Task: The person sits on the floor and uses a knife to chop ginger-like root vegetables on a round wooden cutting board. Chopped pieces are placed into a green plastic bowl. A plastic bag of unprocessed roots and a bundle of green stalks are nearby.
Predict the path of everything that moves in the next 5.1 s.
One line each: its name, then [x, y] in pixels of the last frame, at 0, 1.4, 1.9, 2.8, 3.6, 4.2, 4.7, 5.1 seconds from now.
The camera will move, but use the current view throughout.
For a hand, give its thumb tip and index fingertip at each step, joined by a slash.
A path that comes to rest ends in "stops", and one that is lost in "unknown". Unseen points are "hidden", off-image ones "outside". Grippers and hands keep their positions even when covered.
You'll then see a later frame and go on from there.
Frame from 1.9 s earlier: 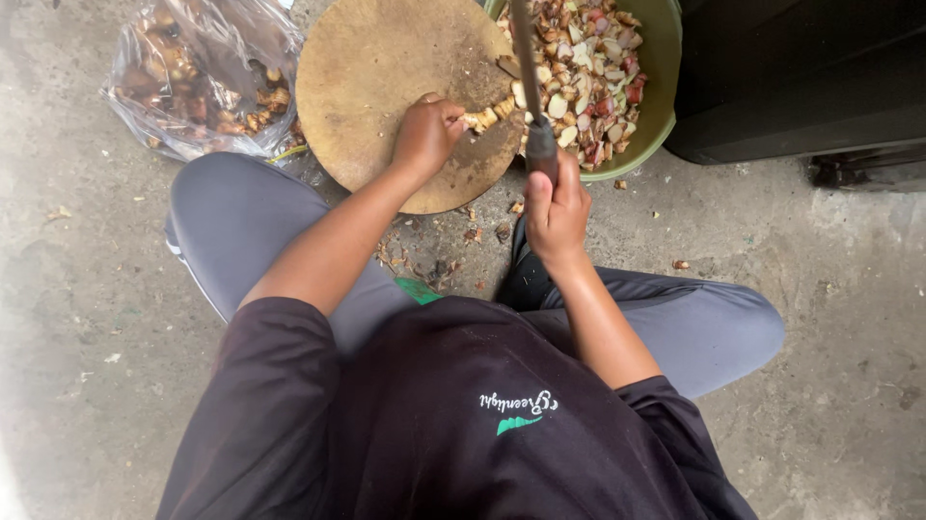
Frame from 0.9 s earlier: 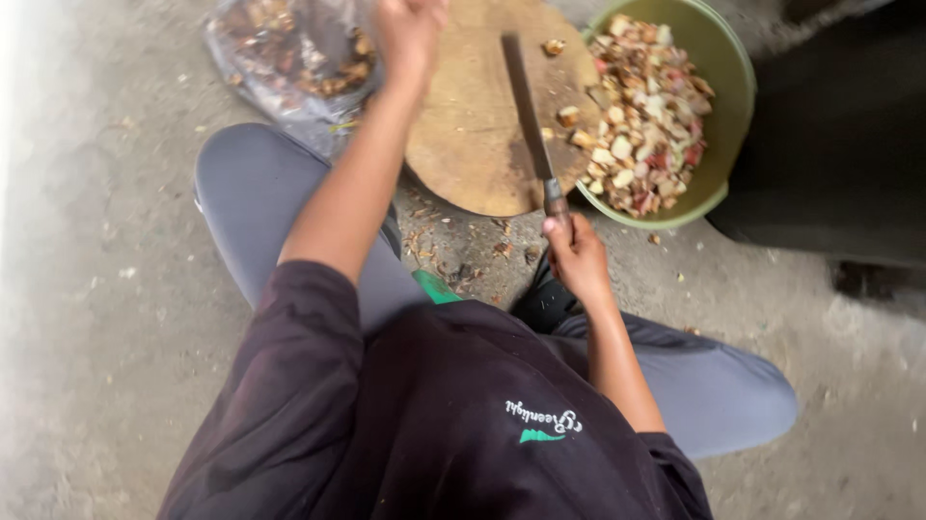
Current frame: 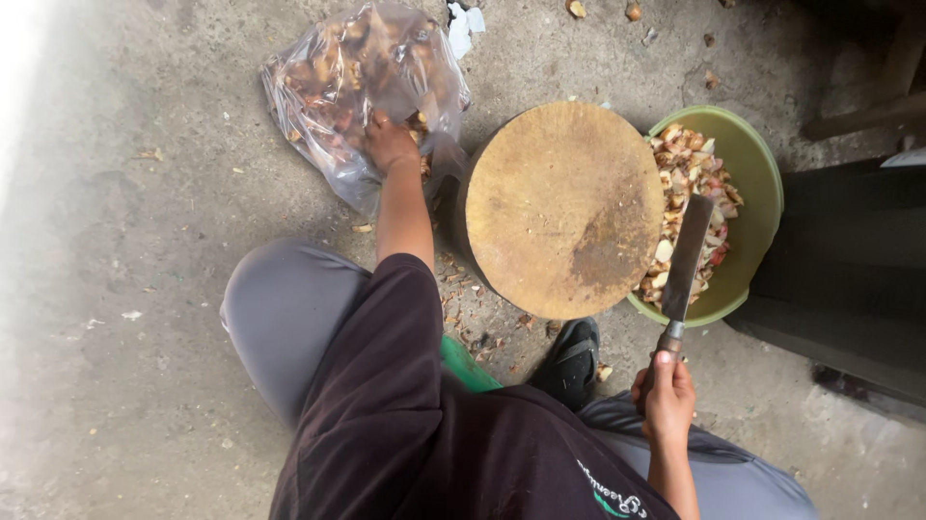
long knife with wooden handle: [679, 286] [618, 205] [574, 223] [563, 228] [558, 243] [603, 226] [593, 222] [635, 230]
small brown ginger-like root: hidden [561, 224] [549, 234] [543, 244] [535, 250] [569, 237] stops
left hand: [404, 125]/[384, 120] [557, 242]/[555, 235] [542, 243]/[542, 237] [542, 250]/[538, 244] [521, 284]/[524, 238] [553, 248]/[564, 232] stops
right hand: [665, 352]/[652, 359] [589, 302]/[590, 304] [564, 307]/[572, 310] [548, 313]/[555, 314] [556, 319]/[550, 321] [575, 311]/[590, 302] [585, 291]/[598, 286] [612, 310]/[611, 293]

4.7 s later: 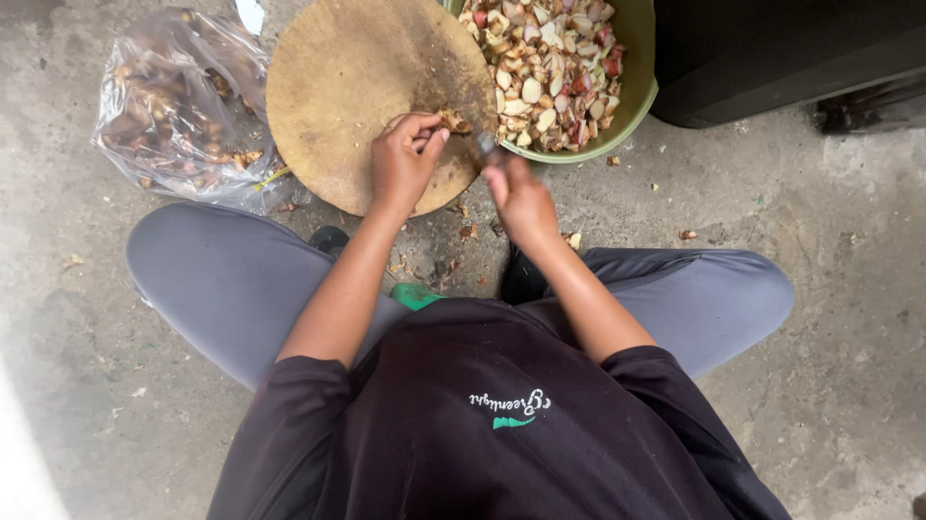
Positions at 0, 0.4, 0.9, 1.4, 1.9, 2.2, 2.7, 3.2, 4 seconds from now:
long knife with wooden handle: [466, 98] [497, 79] [453, 100] [468, 89] [497, 65] [454, 101] [462, 95] [563, 72] [499, 119]
left hand: [447, 132]/[441, 120] [450, 139]/[447, 125] [454, 135]/[446, 123] [440, 142]/[436, 127] [454, 141]/[453, 125] [449, 142]/[449, 132] [457, 135]/[458, 124] [209, 129]/[202, 136] [269, 79]/[262, 76]
right hand: [496, 168]/[513, 156] [517, 169]/[520, 155] [490, 172]/[504, 176] [509, 162]/[511, 165] [528, 155]/[524, 152] [501, 162]/[511, 169] [509, 162]/[514, 168] [576, 142]/[574, 159] [522, 189]/[539, 189]

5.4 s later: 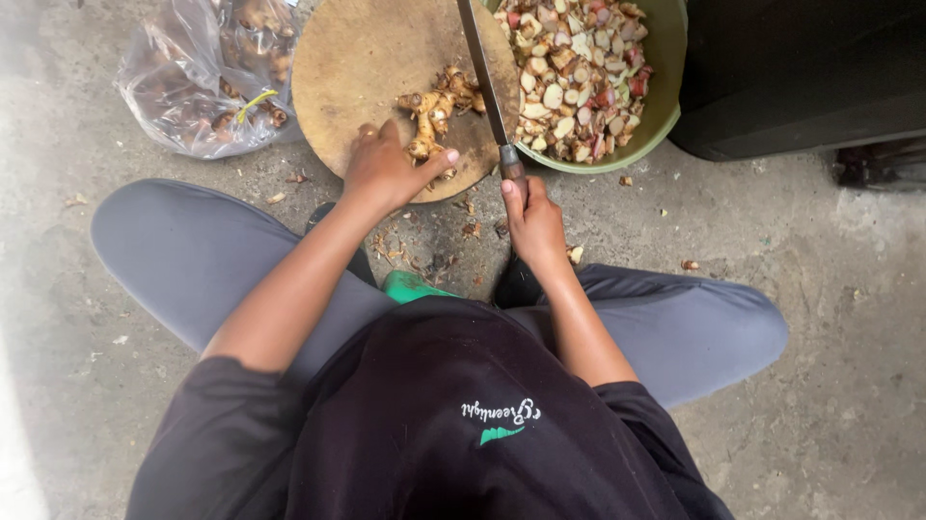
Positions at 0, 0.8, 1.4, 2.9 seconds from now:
long knife with wooden handle: [489, 94] [544, 85] [473, 89] [515, 188]
large branched ginger-like root: [435, 116] [444, 132] [446, 129] [420, 101]
left hand: [455, 157]/[396, 118] [441, 155]/[426, 164] [456, 146]/[430, 128] [399, 141]/[384, 65]
right hand: [508, 183]/[517, 187] [543, 163]/[524, 171] [494, 184]/[508, 187] [543, 264]/[563, 253]

